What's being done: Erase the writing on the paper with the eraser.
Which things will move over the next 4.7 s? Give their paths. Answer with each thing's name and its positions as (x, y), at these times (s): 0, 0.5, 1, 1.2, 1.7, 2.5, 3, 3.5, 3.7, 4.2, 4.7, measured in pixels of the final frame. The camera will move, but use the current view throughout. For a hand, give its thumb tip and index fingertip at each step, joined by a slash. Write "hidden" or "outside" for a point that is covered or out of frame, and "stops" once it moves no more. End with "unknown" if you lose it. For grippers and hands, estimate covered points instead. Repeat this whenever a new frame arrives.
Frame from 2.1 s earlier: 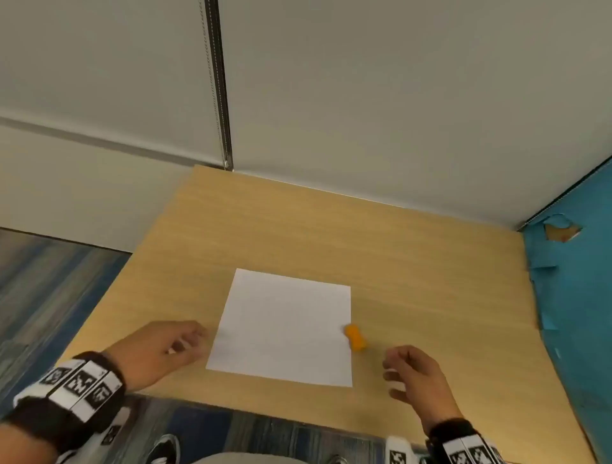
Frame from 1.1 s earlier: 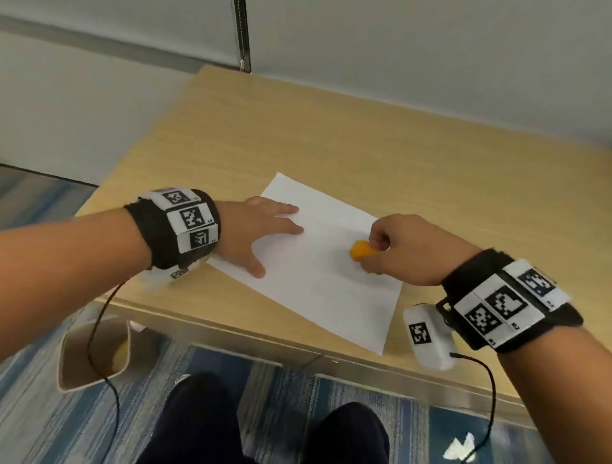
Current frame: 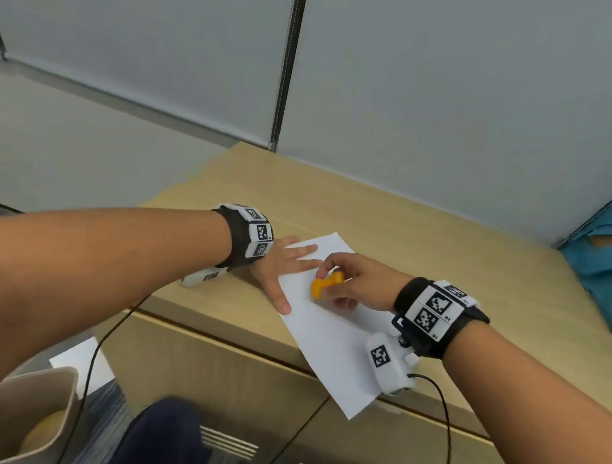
white sheet of paper: (341, 318) (337, 316) (329, 311) (328, 311) (331, 311) (329, 312) (329, 312) (330, 310) (330, 313) (335, 312) (335, 310)
orange eraser: (326, 284) (314, 281) (294, 263) (289, 263) (290, 279) (291, 273) (290, 262) (292, 285) (286, 260) (283, 279) (295, 296)
left hand: (287, 309)/(321, 255) (308, 300)/(306, 276) (296, 270)/(298, 259) (293, 277)/(292, 255) (291, 291)/(297, 283) (296, 274)/(270, 268) (296, 267)/(269, 256) (294, 288)/(269, 276) (291, 263)/(264, 251) (288, 285)/(264, 273) (299, 299)/(273, 287)
right hand: (320, 293)/(320, 282) (308, 299)/(309, 282) (307, 310)/(322, 253) (298, 324)/(312, 262) (302, 326)/(309, 257) (305, 330)/(306, 258) (304, 330)/(303, 258) (305, 331)/(301, 258) (308, 333)/(301, 260) (299, 317)/(291, 252) (300, 318)/(292, 252)

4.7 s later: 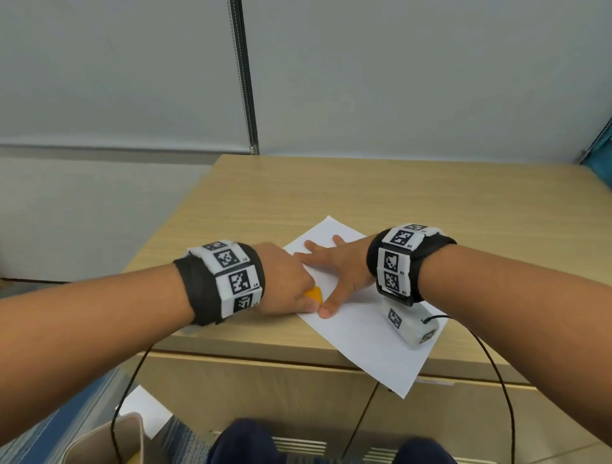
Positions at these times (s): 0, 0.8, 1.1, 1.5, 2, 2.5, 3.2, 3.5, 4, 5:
white sheet of paper: (358, 298) (357, 299) (357, 299) (357, 299) (358, 298) (358, 298) (354, 286) (353, 294) stops
orange eraser: (313, 297) (304, 266) (298, 262) (310, 282) (300, 267) (312, 296) (290, 296) (287, 283) (297, 285) (304, 275)
left hand: (318, 298)/(289, 292) (311, 267)/(282, 266) (304, 265)/(274, 267) (313, 280)/(285, 280) (308, 268)/(278, 270) (317, 297)/(288, 291) (299, 303)/(283, 295) (295, 290)/(279, 291) (303, 290)/(279, 287) (310, 274)/(287, 269)
right hand: (324, 317)/(299, 252) (325, 319)/(297, 255) (326, 318)/(297, 253) (325, 319)/(297, 253) (326, 319)/(297, 253) (327, 320)/(299, 253) (318, 303)/(288, 249) (323, 309)/(303, 243) (318, 308)/(300, 245) (314, 311)/(298, 244)

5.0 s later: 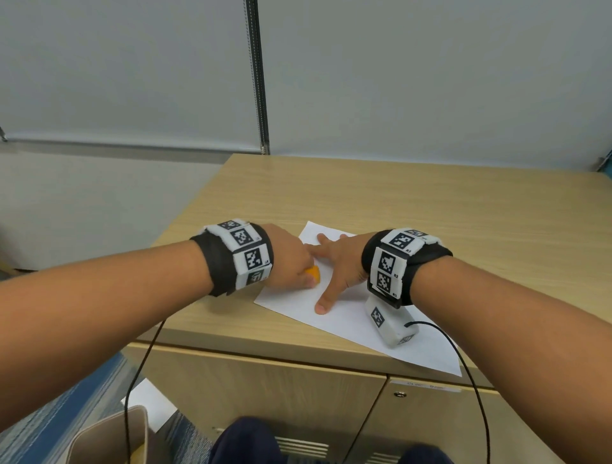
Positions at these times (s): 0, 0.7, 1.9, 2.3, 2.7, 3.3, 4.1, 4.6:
white sheet of paper: (356, 295) (355, 294) (356, 294) (360, 281) (350, 281) stops
orange eraser: (312, 275) (312, 280) (304, 254) (307, 291) (318, 298) (291, 270) (299, 268) (293, 263)
left hand: (318, 274)/(295, 268) (319, 276)/(292, 275) (310, 256)/(281, 254) (312, 295)/(280, 296) (325, 296)/(295, 308) (298, 277)/(274, 273) (305, 272)/(287, 268) (299, 266)/(278, 264)
right hand: (321, 311)/(306, 244) (322, 311)/(305, 243) (323, 311)/(303, 246) (351, 318)/(296, 252) (328, 282)/(312, 237) (307, 307)/(302, 254) stops

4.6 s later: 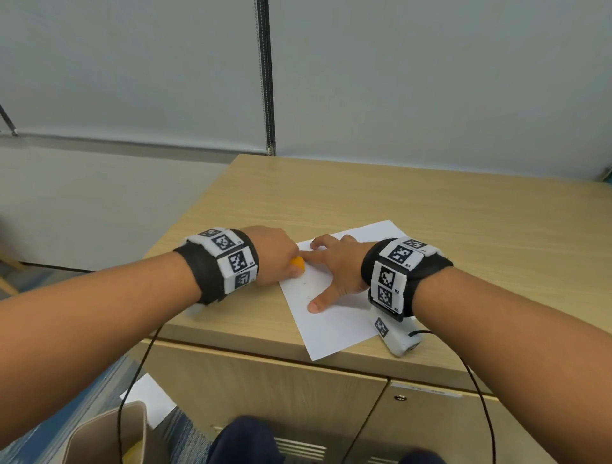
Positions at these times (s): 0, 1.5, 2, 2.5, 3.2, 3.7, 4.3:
orange eraser: (297, 264) (295, 265) (302, 284) (311, 309) (308, 277) (317, 293) (313, 291)
left hand: (303, 267)/(282, 265) (299, 267)/(277, 265) (306, 290)/(294, 281) (317, 316)/(298, 305) (312, 279)/(293, 273) (323, 290)/(298, 291) (319, 290)/(295, 289)
right hand: (312, 310)/(301, 254) (312, 316)/(294, 256) (317, 317)/(296, 257) (323, 312)/(310, 258) (332, 323)/(305, 259) stops

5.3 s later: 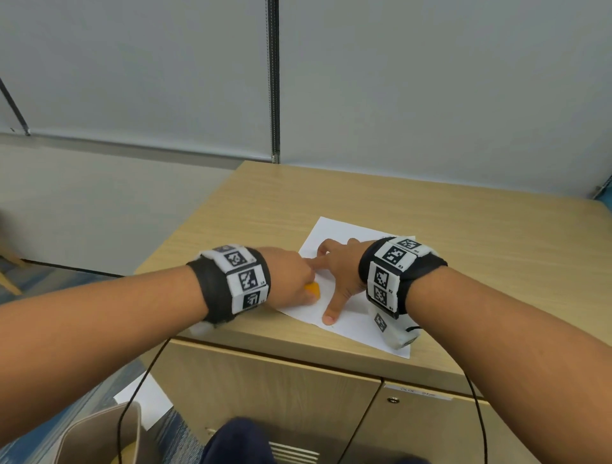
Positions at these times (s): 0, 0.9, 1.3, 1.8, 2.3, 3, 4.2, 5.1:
orange eraser: (312, 290) (306, 297) (307, 277) (314, 285) (313, 288) (311, 301) (320, 300) (308, 282)
left hand: (316, 290)/(295, 286) (314, 300)/(289, 299) (312, 280)/(295, 273) (318, 285)/(298, 280) (317, 289)/(299, 280) (314, 300)/(294, 290) (326, 303)/(304, 294) (316, 282)/(295, 277)

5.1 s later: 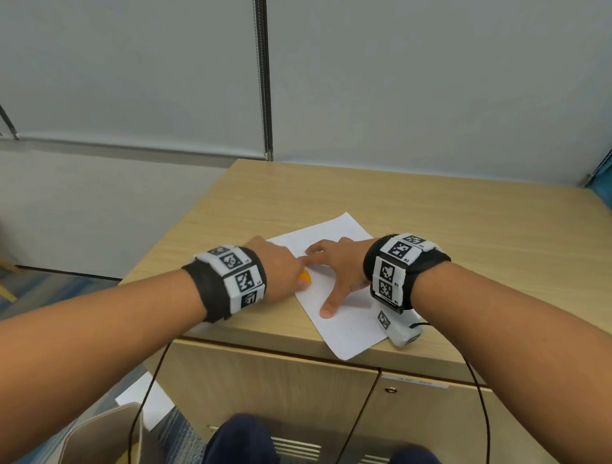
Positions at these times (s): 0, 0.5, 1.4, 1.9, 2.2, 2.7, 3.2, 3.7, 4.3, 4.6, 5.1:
white sheet of paper: (343, 280) (342, 282) (345, 280) (352, 308) (353, 291) (352, 290) (353, 289) (353, 288) (353, 290) (353, 288) (355, 281)
orange eraser: (304, 277) (301, 266) (292, 264) (296, 287) (296, 290) (315, 291) (310, 287) (307, 278) (298, 268) (307, 285) (295, 298)
left hand: (312, 277)/(291, 273) (305, 265)/(286, 263) (298, 265)/(279, 261) (301, 289)/(282, 282) (302, 292)/(282, 285) (318, 294)/(298, 289) (313, 285)/(291, 284) (300, 274)/(286, 276) (297, 266)/(281, 268) (310, 283)/(288, 280) (300, 303)/(286, 287)
right hand: (325, 315)/(301, 258) (326, 317)/(299, 260) (332, 314)/(308, 253) (322, 309)/(302, 259) (327, 307)/(299, 262) (327, 315)/(302, 256) (329, 314)/(305, 255) (329, 315)/(304, 256) (331, 317)/(305, 257) (330, 316)/(305, 256) (352, 309)/(315, 257)

